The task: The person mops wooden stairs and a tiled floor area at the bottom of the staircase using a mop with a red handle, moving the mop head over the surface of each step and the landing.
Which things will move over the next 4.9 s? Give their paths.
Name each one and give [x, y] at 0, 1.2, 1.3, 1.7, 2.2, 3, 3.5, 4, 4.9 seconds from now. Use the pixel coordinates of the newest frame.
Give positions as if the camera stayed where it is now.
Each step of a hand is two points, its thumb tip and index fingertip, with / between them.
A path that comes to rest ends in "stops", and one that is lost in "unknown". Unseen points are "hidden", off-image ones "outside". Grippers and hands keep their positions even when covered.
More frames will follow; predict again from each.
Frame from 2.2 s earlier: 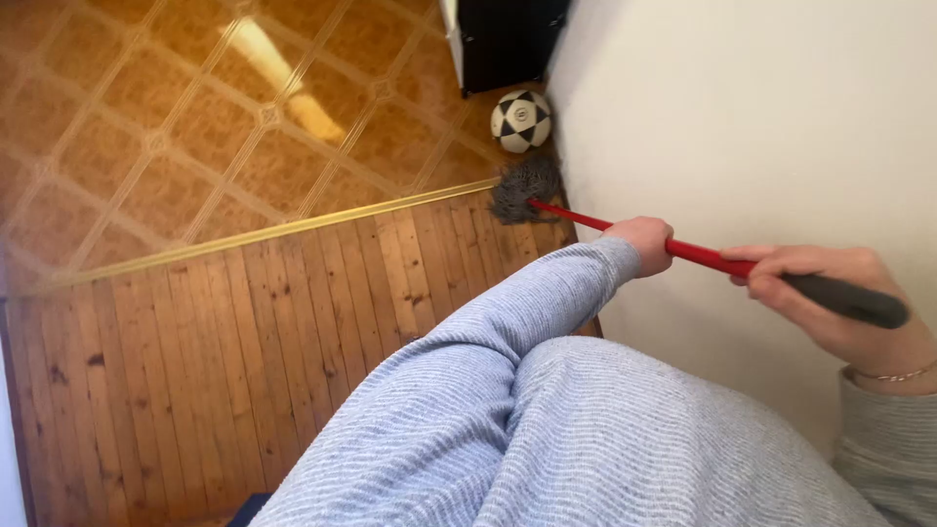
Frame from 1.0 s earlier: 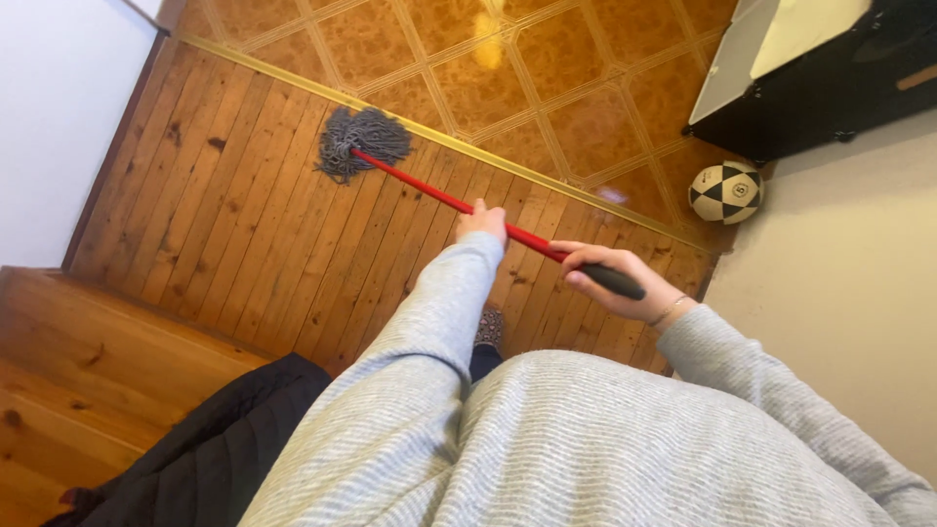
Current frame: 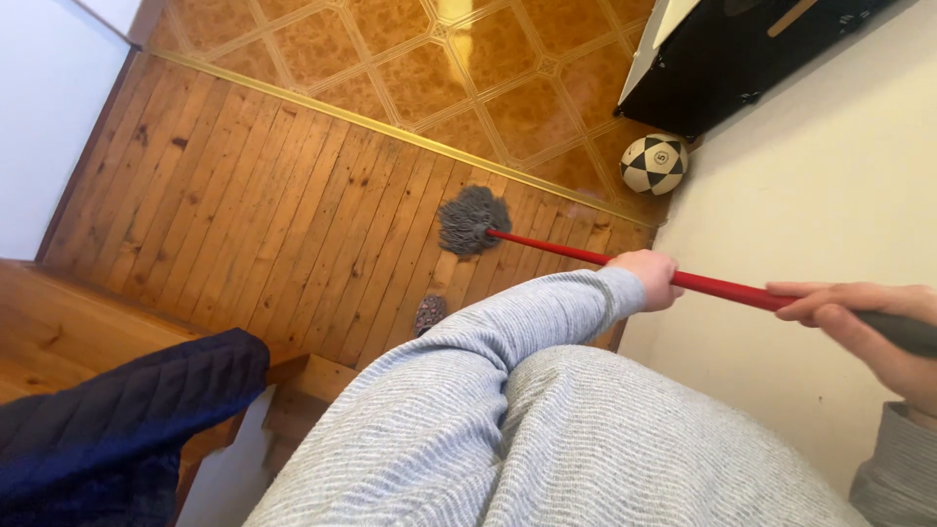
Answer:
red-handled string mop: [589, 256] [299, 192] [271, 200] [251, 246] [357, 283] [361, 293] [258, 329] [272, 363] [531, 347]
left hand: [683, 291]/[668, 289] [379, 194]/[390, 193] [349, 200]/[361, 205] [350, 249]/[352, 239] [447, 249]/[448, 268] [429, 279]/[427, 280] [336, 305]/[333, 302] [357, 339]/[345, 334] [554, 378]/[563, 358]
right hand: [815, 306]/[775, 315] [378, 195]/[368, 191] [343, 201]/[335, 198] [317, 262]/[310, 257] [472, 294]/[458, 297] [485, 320]/[474, 318] [337, 388]/[325, 368] [335, 444]/[332, 449] [560, 519]/[557, 513]

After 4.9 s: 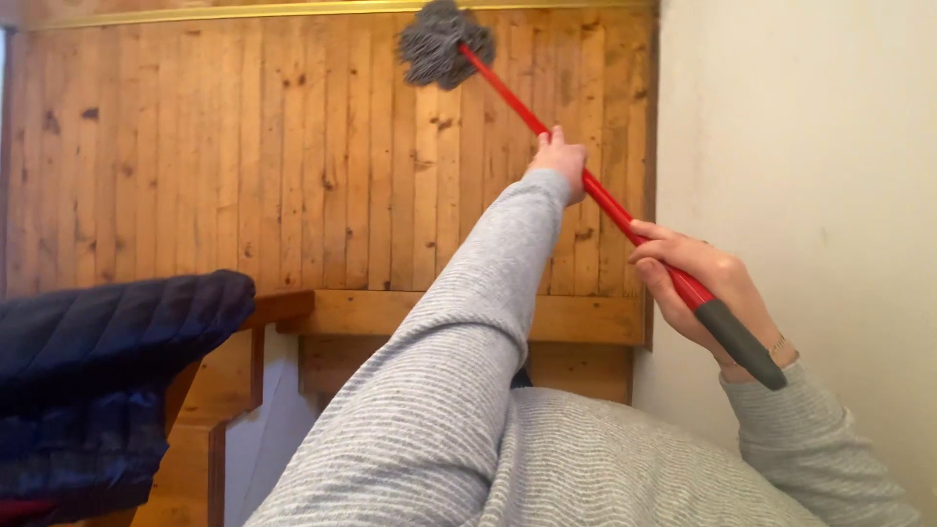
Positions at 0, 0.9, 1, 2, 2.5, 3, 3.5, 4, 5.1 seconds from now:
red-handled string mop: [531, 120] [616, 231] [596, 240] [358, 297] [525, 347] [684, 391] [678, 324] [701, 243] [533, 317]
left hand: [579, 189]/[582, 164] [688, 273]/[676, 269] [664, 278]/[659, 276] [450, 271]/[438, 268] [579, 327]/[571, 324] [701, 375]/[693, 369] [650, 328]/[661, 301] [527, 333]/[521, 316] [577, 379]/[580, 376]
right hand: [635, 261]/[630, 260] [719, 417]/[698, 407] [697, 430]/[678, 417] [430, 463]/[427, 462] outside outside [686, 500]/[686, 477] [727, 264]/[709, 279] outside/[823, 480]

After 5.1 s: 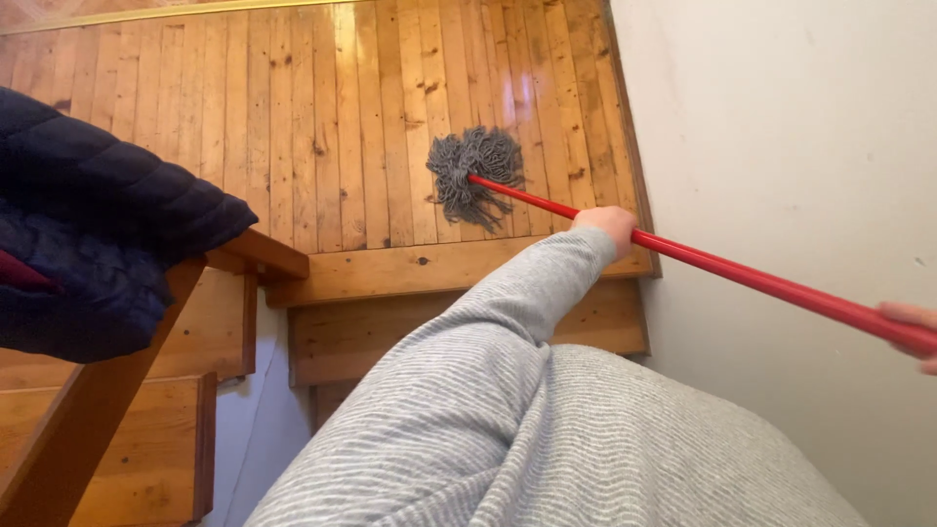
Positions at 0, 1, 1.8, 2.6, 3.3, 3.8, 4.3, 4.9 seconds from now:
red-handled string mop: [562, 211] [390, 103] [422, 181] [467, 163] [671, 227] [701, 291] [532, 283] [378, 309]
left hand: [625, 236]/[625, 241] [448, 134]/[437, 134] [483, 206]/[464, 201] [503, 186]/[487, 180] [665, 259]/[672, 242] [743, 299]/[711, 301] [575, 270]/[571, 272] [437, 287]/[430, 278]
right hand: [918, 370]/[879, 306] [441, 205]/[446, 192] [528, 296]/[532, 284] [531, 281]/[541, 278] [731, 380]/[739, 380] [875, 479]/[844, 475] [679, 434]/[670, 434] [521, 436]/[520, 434]

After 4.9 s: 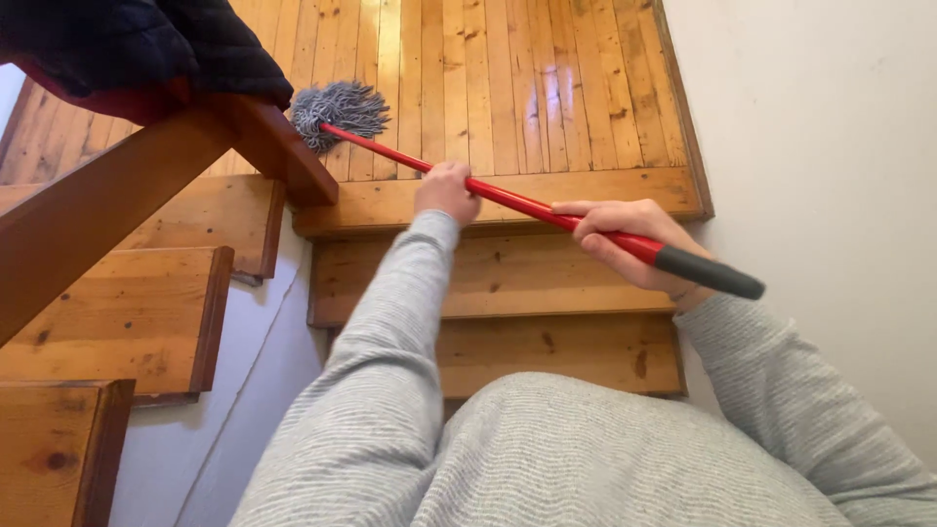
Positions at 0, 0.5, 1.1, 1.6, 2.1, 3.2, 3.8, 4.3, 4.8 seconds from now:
red-handled string mop: [416, 164] [510, 156] [513, 205] [466, 274] [572, 293] [554, 330] [550, 277] [724, 291] [778, 353]
left hand: [475, 191]/[468, 184] [582, 172]/[564, 192] [572, 223]/[562, 219] [498, 274]/[484, 266] [605, 301]/[594, 282] [613, 312]/[589, 312] [588, 284]/[576, 269] [735, 312]/[738, 307] [857, 415]/[822, 409]
right hand: [581, 237]/[577, 249] [742, 281]/[729, 303] [697, 372]/[674, 357] [614, 429]/[606, 411] [746, 486]/[730, 469] outside/[751, 515] [693, 473]/[676, 459] outside/[819, 519] outside

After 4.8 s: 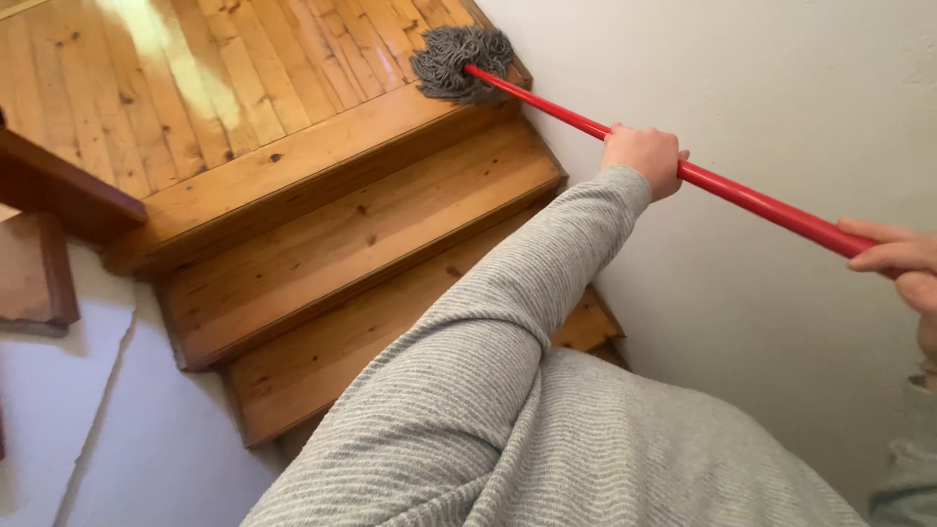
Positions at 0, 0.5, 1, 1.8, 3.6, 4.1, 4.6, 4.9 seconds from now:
red-handled string mop: [591, 127] [448, 160] [285, 232] [328, 239] [618, 123] [485, 101] [311, 166] [330, 205]
left hand: [681, 156]/[659, 170] [542, 147]/[533, 167] [389, 187]/[375, 205] [412, 232]/[404, 227] [702, 168]/[697, 166] [525, 153]/[529, 129] [395, 192]/[387, 178] [418, 223]/[414, 210]
right hand: [901, 267]/[856, 268] [773, 210]/[728, 209] [565, 203]/[534, 210] [588, 224]/[562, 226] [877, 255]/[873, 223] [608, 243]/[593, 233] [499, 251]/[481, 251] [557, 290]/[536, 296]

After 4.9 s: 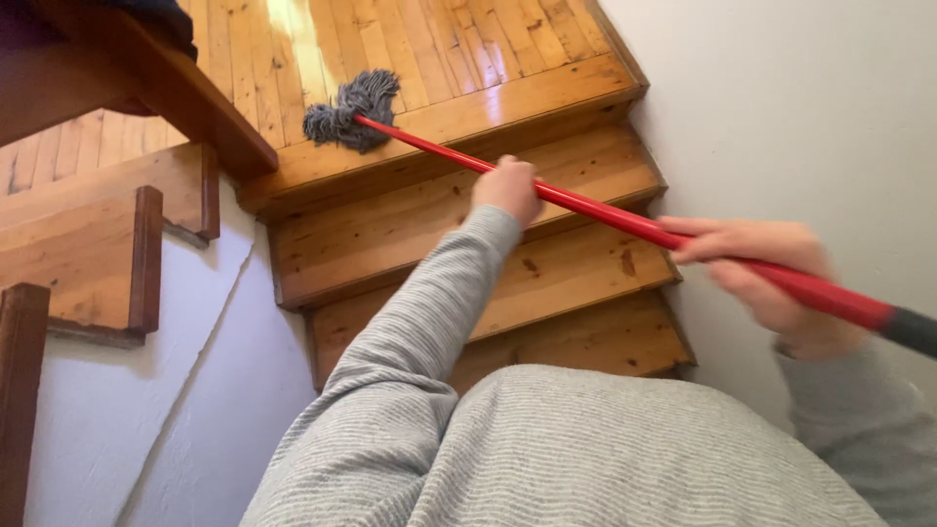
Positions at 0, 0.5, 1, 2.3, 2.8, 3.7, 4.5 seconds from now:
red-handled string mop: [471, 162] [652, 208] [689, 232] [516, 254] [517, 271] [446, 288] [696, 279]
left hand: [530, 200]/[528, 188] [738, 253]/[730, 268] [742, 285]/[748, 300] [586, 290]/[582, 292] [587, 306]/[574, 299] [482, 274]/[469, 274] [721, 299]/[720, 304]

